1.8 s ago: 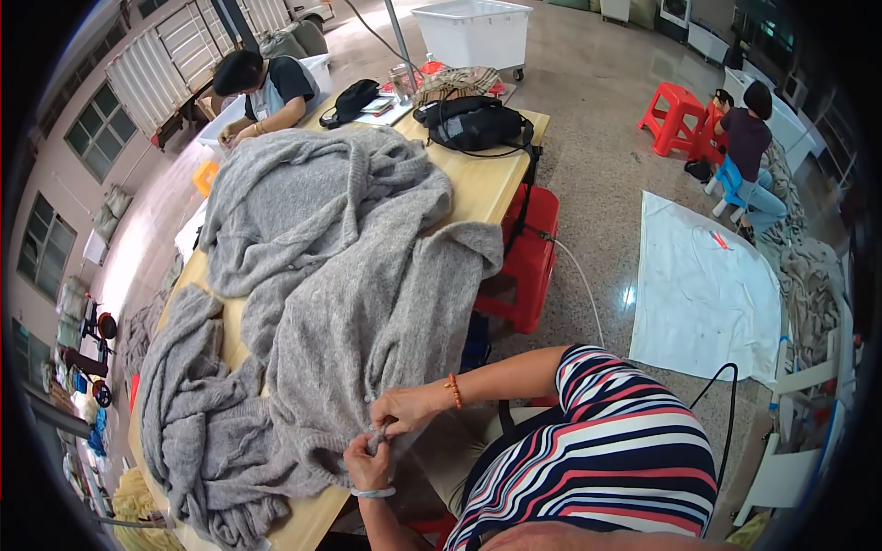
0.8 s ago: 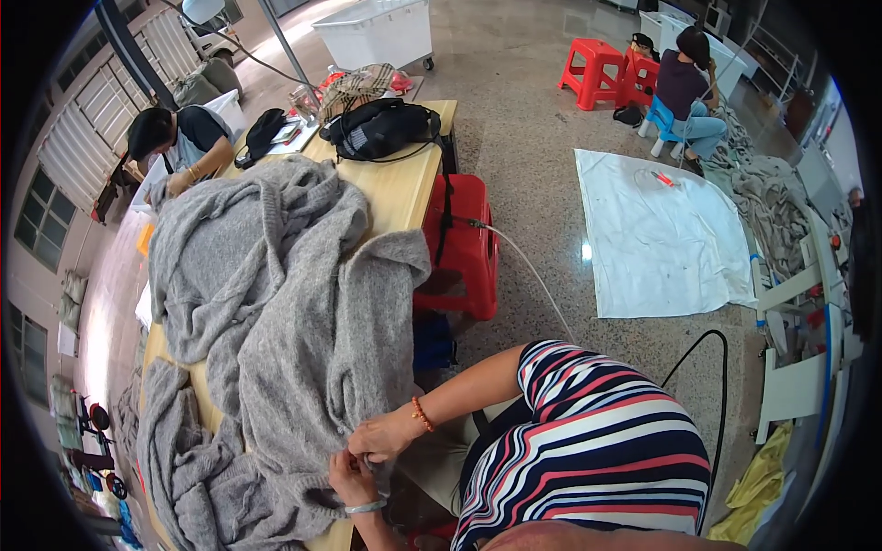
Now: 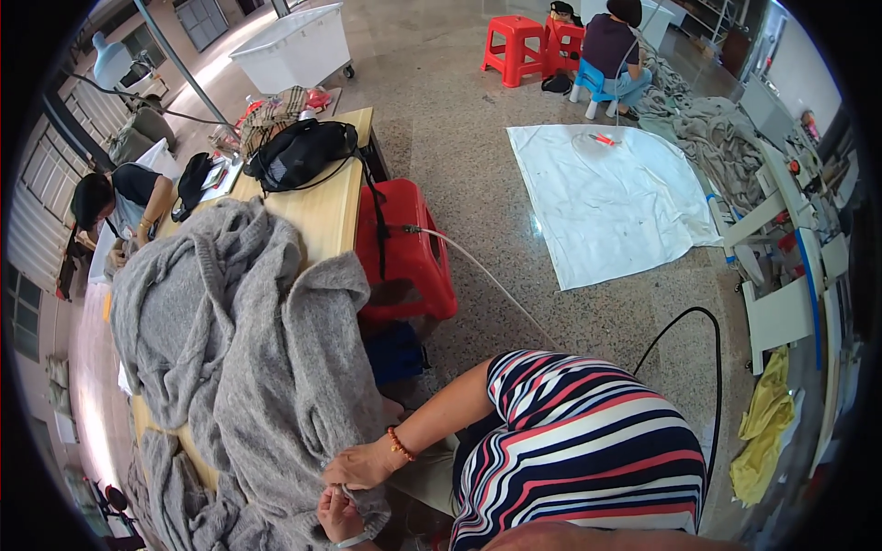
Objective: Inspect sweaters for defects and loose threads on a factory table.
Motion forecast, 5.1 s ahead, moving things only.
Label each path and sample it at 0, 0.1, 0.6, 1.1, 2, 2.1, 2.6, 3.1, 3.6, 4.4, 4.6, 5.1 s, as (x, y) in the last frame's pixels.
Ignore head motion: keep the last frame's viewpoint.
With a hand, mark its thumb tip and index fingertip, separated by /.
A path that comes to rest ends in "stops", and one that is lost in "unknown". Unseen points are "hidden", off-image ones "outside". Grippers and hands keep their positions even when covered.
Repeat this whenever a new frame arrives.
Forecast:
grey knit buttoned sweater: (296, 379) (298, 375) (296, 376) (294, 373) (299, 400) (299, 404) (299, 419) (302, 408) (294, 399) (284, 401) stops
left hand: (341, 493)/(342, 485) (337, 485)/(339, 481) (340, 493)/(336, 481) (346, 489)/(343, 484) (347, 480)/(347, 479) (347, 482)/(347, 481) (365, 467)/(339, 461) (362, 473)/(354, 468) (331, 463)/(325, 459) (339, 457)/(344, 460) (332, 460)/(337, 459) (352, 463)/(339, 456)
right hand: (350, 487)/(342, 482) (350, 484)/(343, 479) (353, 482)/(346, 473) (354, 482)/(353, 474) (359, 472)/(360, 466) (361, 471)/(361, 466) (358, 456)/(356, 453) (364, 470)/(359, 467) (361, 458)/(359, 454) (359, 462)/(350, 458) (350, 459)/(342, 456) (349, 454)/(338, 450)

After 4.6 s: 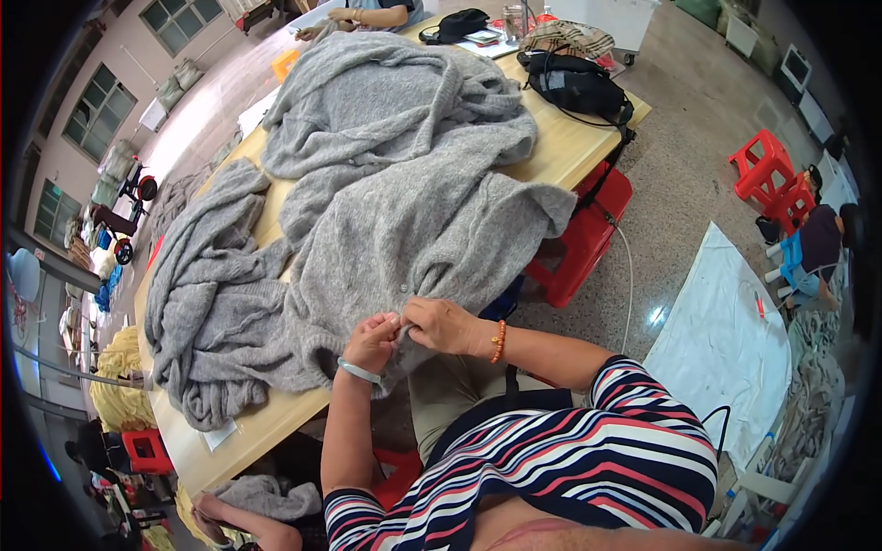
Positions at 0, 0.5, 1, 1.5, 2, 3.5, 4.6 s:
grey knit buttoned sweater: (407, 237) (410, 236) (405, 242) (406, 245) (402, 259) (407, 247) (407, 239)
left hand: (395, 317)/(399, 320) (408, 334)/(403, 319) (399, 330)/(400, 326) (397, 328)/(398, 326) (398, 335)/(398, 335) (396, 298)/(393, 295) (406, 307)/(408, 309)
right hand: (413, 330)/(411, 321) (415, 326)/(409, 314) (419, 332)/(414, 323) (418, 332)/(418, 327) (418, 331)/(418, 325) (430, 327)/(426, 320) (421, 315)/(414, 303)

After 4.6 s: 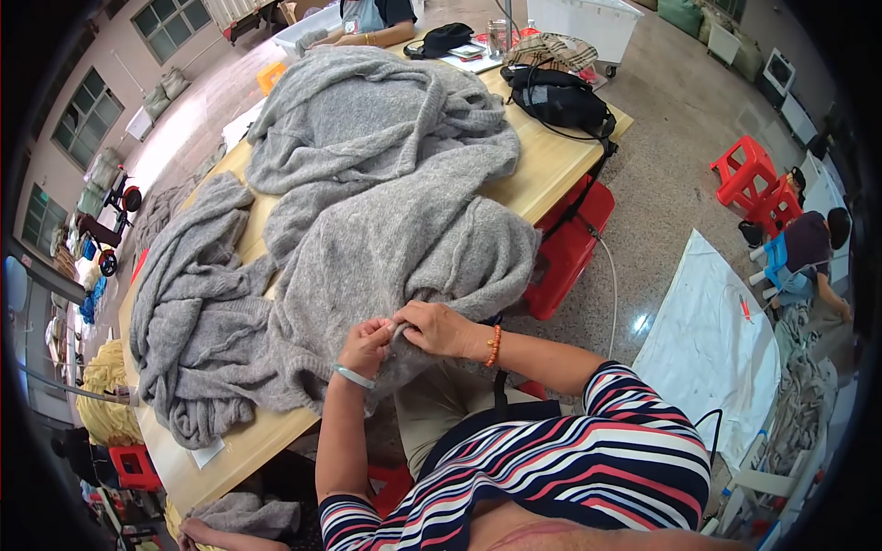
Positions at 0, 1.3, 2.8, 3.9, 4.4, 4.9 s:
grey knit buttoned sweater: (393, 255) (367, 279) (387, 288) (558, 348) (89, 235) hidden
left hand: (392, 323)/(394, 325) (413, 332)/(410, 322) (406, 337)/(401, 330) (556, 364)/(551, 312) (120, 222)/(114, 220) (161, 300)/(149, 290)
right hand: (408, 331)/(401, 319) (422, 325)/(416, 318) (414, 329)/(417, 333) (503, 304)/(479, 283) (502, 240)/(494, 228) (452, 260)/(448, 254)

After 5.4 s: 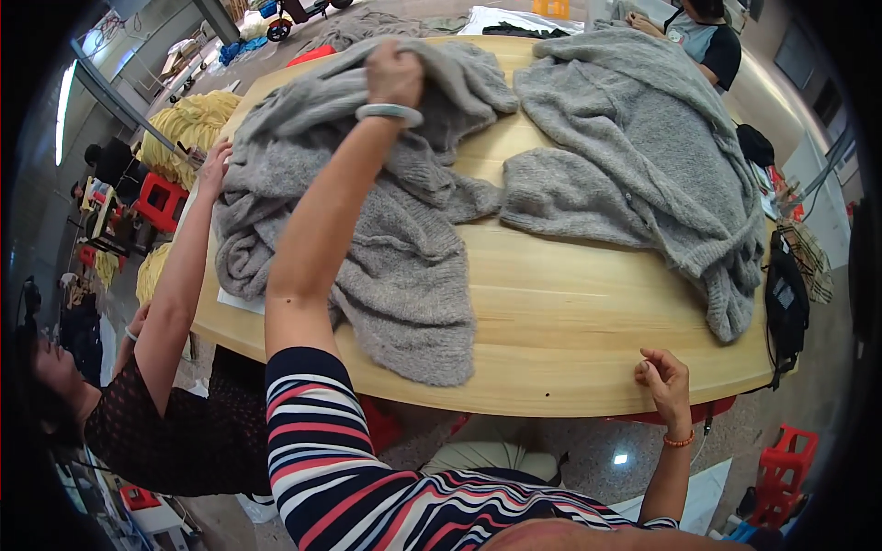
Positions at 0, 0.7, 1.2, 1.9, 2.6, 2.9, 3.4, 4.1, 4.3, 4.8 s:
grey knit sweater: (393, 96) (586, 298) (542, 321) (530, 336) (538, 328) (561, 347) (580, 356) (518, 316) (518, 316) (584, 338)
left hand: (414, 54)/(417, 53) (561, 368)/(564, 326) (426, 376)/(450, 349) (478, 412)/(481, 369) (528, 442)/(540, 410) (405, 438)/(384, 407) (341, 346)/(338, 323) (394, 346)/(391, 336) (395, 338)/(393, 328) (464, 391)/(468, 378)
right hand: (644, 365)/(642, 355) (622, 378)/(647, 340) (637, 347)/(642, 314) (640, 323)/(640, 301) (561, 424)/(561, 369) (581, 411)/(581, 385) (762, 344)/(760, 336) (528, 154)/(529, 131) (535, 177)/(533, 162) (767, 248)/(776, 222)

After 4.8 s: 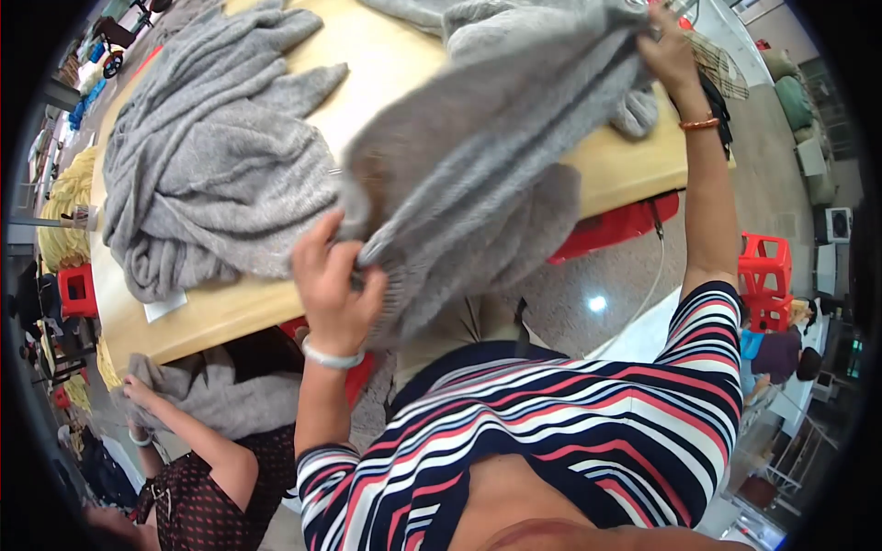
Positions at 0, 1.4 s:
grey knit sweater: (475, 172) (475, 216)
left hand: (366, 268)/(359, 251) (423, 284)/(425, 278)
right hand: (642, 31)/(642, 7) (453, 278)/(434, 256)

